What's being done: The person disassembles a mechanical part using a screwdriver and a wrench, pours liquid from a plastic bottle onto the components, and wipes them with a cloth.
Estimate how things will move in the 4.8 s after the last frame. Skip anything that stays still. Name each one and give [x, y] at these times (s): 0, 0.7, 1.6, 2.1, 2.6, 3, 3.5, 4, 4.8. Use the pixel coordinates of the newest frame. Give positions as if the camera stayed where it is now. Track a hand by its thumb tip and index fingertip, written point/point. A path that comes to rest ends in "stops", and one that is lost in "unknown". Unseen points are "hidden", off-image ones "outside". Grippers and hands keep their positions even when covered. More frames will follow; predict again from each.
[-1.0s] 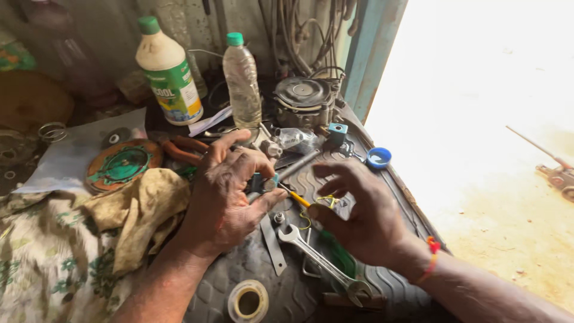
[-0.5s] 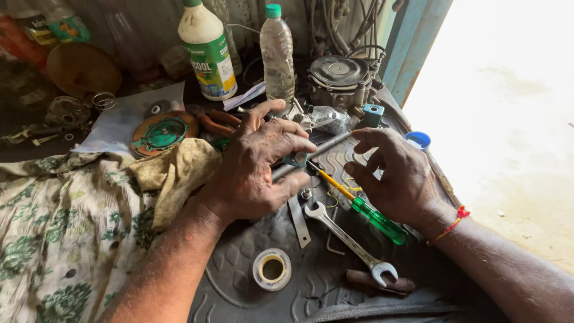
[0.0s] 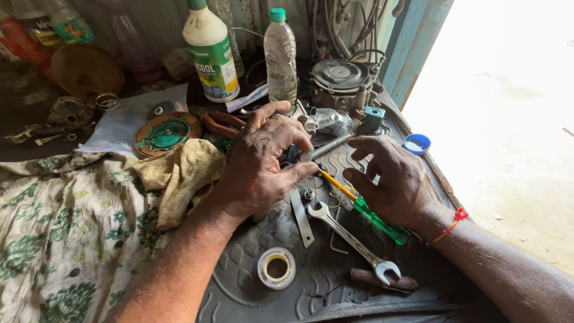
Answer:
metal valve body assembly: [291, 133] [288, 132] [279, 137] [281, 134] [283, 136] [285, 136] [287, 132] [288, 134] [279, 129]
left hand: [313, 168]/[306, 148] [307, 171]/[308, 146] [303, 172]/[299, 138] [301, 170]/[301, 139] [298, 170]/[298, 140] [297, 170]/[299, 139] [299, 166]/[300, 137] [298, 166]/[289, 96] [288, 166]/[268, 88]
right hand: [346, 173]/[353, 141] [348, 170]/[352, 141] [298, 167]/[302, 148] [293, 171]/[294, 159] [325, 176]/[323, 172] [327, 187]/[317, 183] [329, 178]/[332, 170] [358, 150]/[357, 135] [287, 158]/[327, 157]

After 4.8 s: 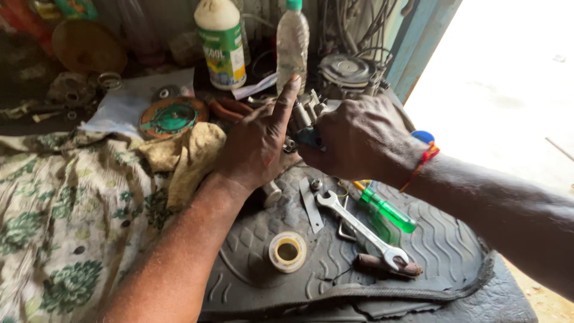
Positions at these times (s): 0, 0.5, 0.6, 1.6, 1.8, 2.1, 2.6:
teal solenoid coil: [309, 138] [319, 145] [316, 142] [320, 144] [329, 138] [371, 165] [405, 179]
metal valve body assembly: [298, 121] [306, 127] [306, 123] [313, 124] [314, 124] [313, 135] [312, 126]
left hand: [301, 159]/[293, 78] [314, 158]/[301, 79] [318, 160]/[304, 77] [314, 156]/[316, 93] [312, 154]/[313, 93] [313, 156]/[315, 93] [315, 151]/[298, 92]
right hand: [305, 149]/[344, 150] [317, 161]/[354, 144] [313, 163]/[354, 142] [327, 166]/[357, 152] [321, 160]/[356, 167] [377, 188]/[404, 163] [398, 195]/[413, 185]

